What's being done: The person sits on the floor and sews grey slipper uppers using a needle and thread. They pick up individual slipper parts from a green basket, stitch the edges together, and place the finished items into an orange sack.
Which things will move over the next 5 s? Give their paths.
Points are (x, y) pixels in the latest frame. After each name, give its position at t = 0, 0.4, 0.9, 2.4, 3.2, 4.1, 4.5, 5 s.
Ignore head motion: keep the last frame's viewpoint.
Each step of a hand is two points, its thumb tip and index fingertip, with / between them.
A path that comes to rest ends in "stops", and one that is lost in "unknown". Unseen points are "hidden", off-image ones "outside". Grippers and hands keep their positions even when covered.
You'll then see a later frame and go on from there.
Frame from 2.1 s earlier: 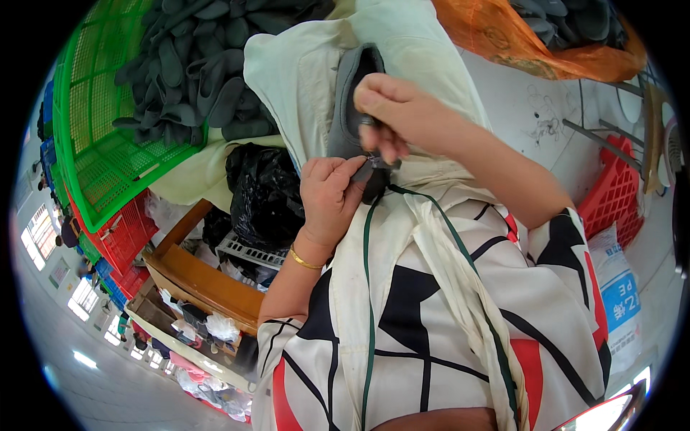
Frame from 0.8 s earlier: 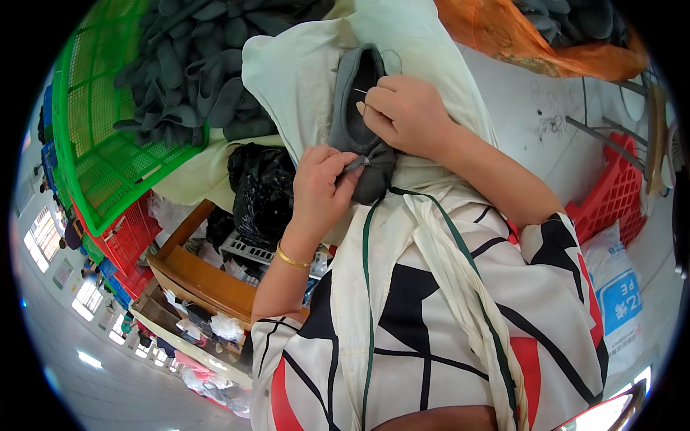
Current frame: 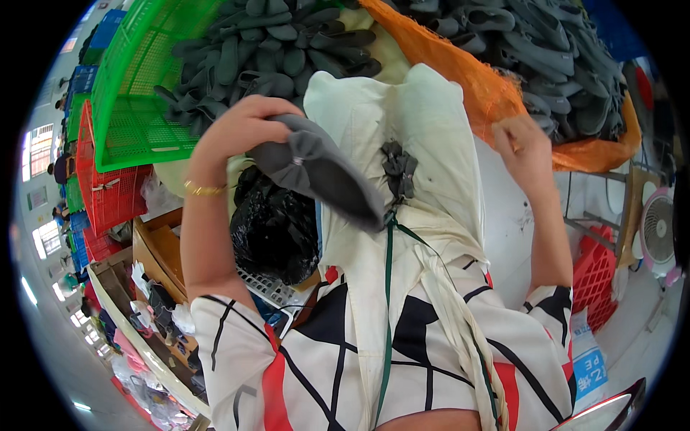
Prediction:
grey slipper with bow: (318, 172) (347, 163) (349, 161) (350, 159) (354, 163) (354, 171) stops
sewing needle with thread: (496, 125) (437, 121) (350, 138) (383, 98) (420, 146) (354, 146) stops
left hand: (289, 137)/(303, 124) (331, 120)/(320, 115) (338, 152)/(332, 141) (340, 127)/(341, 138) (335, 130)/(334, 128) (343, 131)/(340, 135) stops
right hand: (495, 131)/(499, 132) (441, 130)/(441, 123) (356, 148)/(353, 134) (386, 88)/(385, 99) (445, 141)/(432, 153) (360, 150)/(359, 155) (359, 156)/(356, 156) (357, 150)/(359, 145)

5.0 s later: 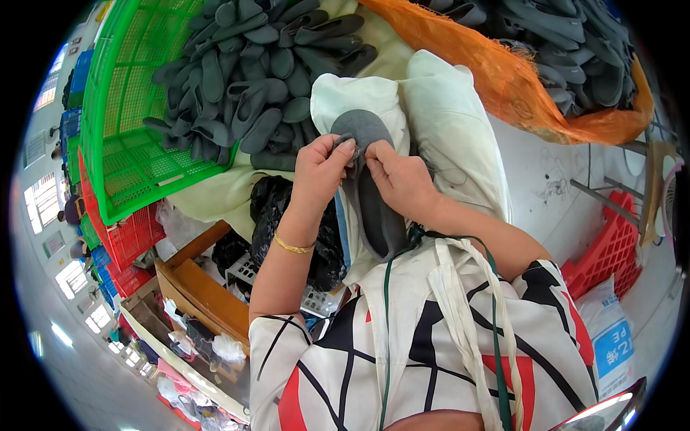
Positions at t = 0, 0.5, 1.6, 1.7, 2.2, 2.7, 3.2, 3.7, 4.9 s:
grey slipper with bow: (371, 189) (372, 186) (376, 191) (378, 199) (374, 186) (380, 187) (375, 185) (379, 205) (410, 215)
sewing needle with thread: (362, 158) (364, 155) (350, 141) (346, 140) (434, 104) (471, 88) (385, 76) (393, 154) (475, 170)
left hand: (351, 142)/(354, 150) (350, 141)/(354, 147) (353, 144)/(357, 147) (352, 141)/(355, 146) (354, 138)/(354, 147) (363, 152)/(362, 139) (364, 164)/(356, 134) (354, 157)/(363, 137) (415, 185)/(409, 186)
right hand: (372, 163)/(372, 157) (378, 163)/(375, 156) (360, 139)/(361, 136) (355, 133)/(359, 131) (441, 97)/(432, 104) (479, 104)/(474, 91) (390, 86)/(394, 93) (404, 122)/(408, 154) (487, 181)/(487, 172)

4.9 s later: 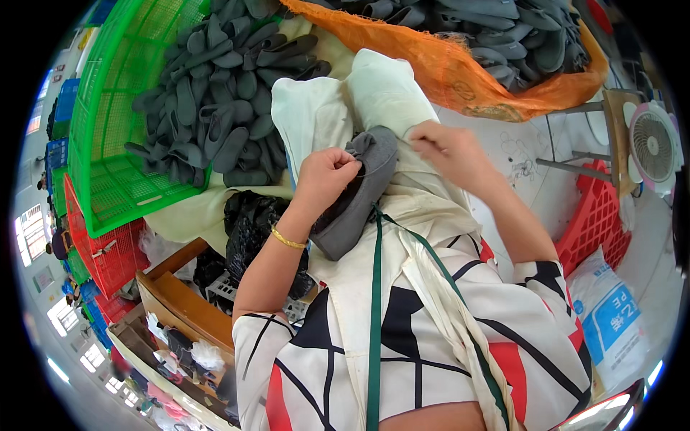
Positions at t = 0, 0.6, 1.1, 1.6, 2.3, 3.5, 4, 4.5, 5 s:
sewing needle with thread: (408, 138) (353, 152) (483, 105) (504, 111) (396, 146) (363, 130) (501, 91) (513, 74) (416, 110)
left hand: (358, 165)/(354, 168) (355, 156)/(356, 157) (346, 159)/(348, 165) (359, 154)/(344, 155) (361, 151)/(358, 161) (355, 160)/(353, 160) (357, 157)/(355, 156) (363, 149)/(359, 149) (359, 143)/(355, 142)
right hand: (421, 145)/(420, 138) (364, 153)/(359, 149) (493, 93)/(493, 100) (522, 104)/(520, 112) (400, 151)/(403, 143) (372, 125)/(369, 129) (518, 82)/(516, 89) (543, 64)/(539, 68) (436, 116)/(429, 111)

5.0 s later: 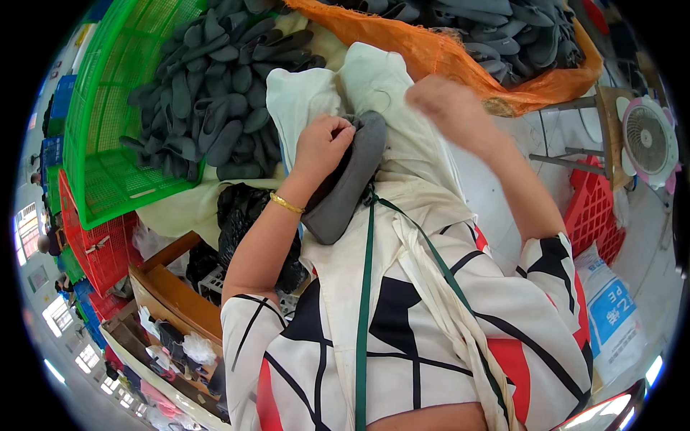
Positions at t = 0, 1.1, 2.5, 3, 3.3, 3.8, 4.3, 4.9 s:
grey slipper with bow: (348, 179) (351, 176) (350, 177) (353, 175) (358, 164) (347, 150) (345, 141) (352, 93)
sewing needle with thread: (409, 97) hidden hidden hidden (409, 123) (515, 90) hidden hidden
small thread snips on green strap: hidden (386, 133) (358, 121) (386, 177) stops
left hand: (352, 131)/(349, 130) (347, 123)/(348, 126) (345, 123)/(348, 127) (363, 153)/(360, 135) (361, 162)/(362, 144) (367, 170)/(360, 166) (378, 162)/(364, 165) (295, 148)/(295, 140)
right hand: (429, 102)/(422, 97) (386, 148)/(381, 136) (374, 144)/(383, 134) (391, 143)/(387, 137) (422, 115)/(421, 116) (519, 94)/(516, 91) (384, 140)/(392, 133) (405, 79)/(401, 92)

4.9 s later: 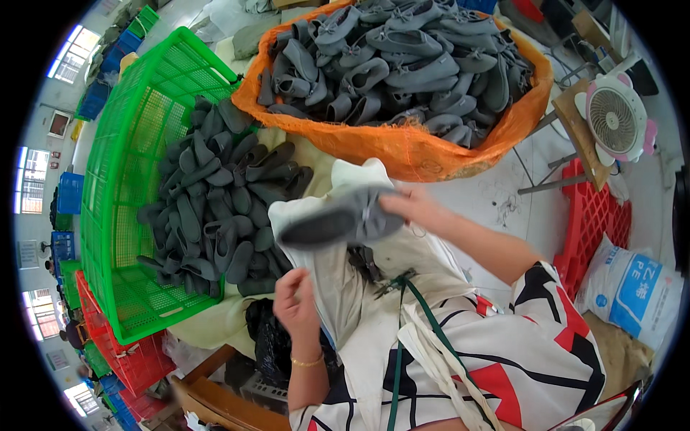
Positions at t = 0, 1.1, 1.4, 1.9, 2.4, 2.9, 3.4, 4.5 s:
sewing needle with thread: hidden hidden (330, 175) (416, 200) (390, 243) (481, 167) (449, 182) (366, 278)
left hand: (308, 278)/(307, 272) (354, 286)/(360, 294) (331, 284)/(338, 290) (340, 264)/(337, 262) (392, 259)/(391, 243) (353, 248)/(356, 250) (347, 256)/(343, 254) (361, 290)/(359, 280)
right hand: (383, 196)/(384, 203) (333, 194)/(326, 192) (338, 187)/(331, 183) (418, 199)/(414, 204) (409, 257)/(390, 246) (494, 152)/(488, 148) (457, 173)/(454, 173) (372, 282)/(366, 277)

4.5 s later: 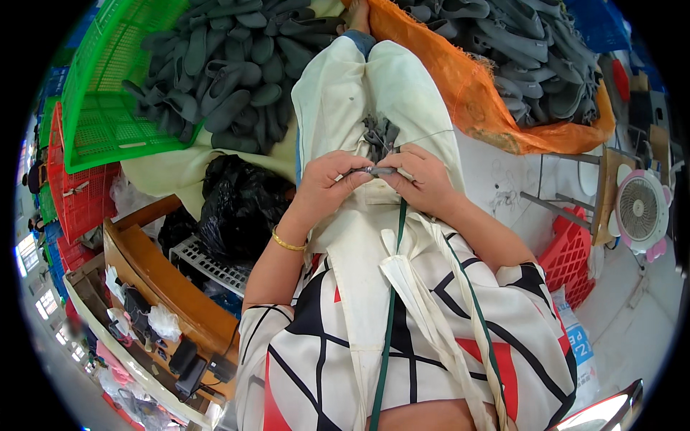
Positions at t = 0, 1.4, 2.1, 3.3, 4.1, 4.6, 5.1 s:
sewing needle with thread: (382, 167) (384, 185) (383, 206) (384, 203) (361, 185) (553, 68) hidden
grey fabric bow: (373, 170) (375, 194) (381, 212) (383, 210) (364, 174) (315, 132) (343, 95)
left hand: (368, 177)/(370, 166) (367, 197)/(369, 182) (375, 217)/(377, 201) (377, 214)/(379, 201) (368, 178)/(369, 166) (312, 135)/(310, 131) (327, 105)/(329, 102)
right hand: (386, 175)/(383, 165) (403, 191)/(392, 189) (392, 207)/(388, 206) (389, 205)/(384, 200) (371, 192)/(375, 187) (574, 70)/(574, 79) (361, 98)/(360, 89)

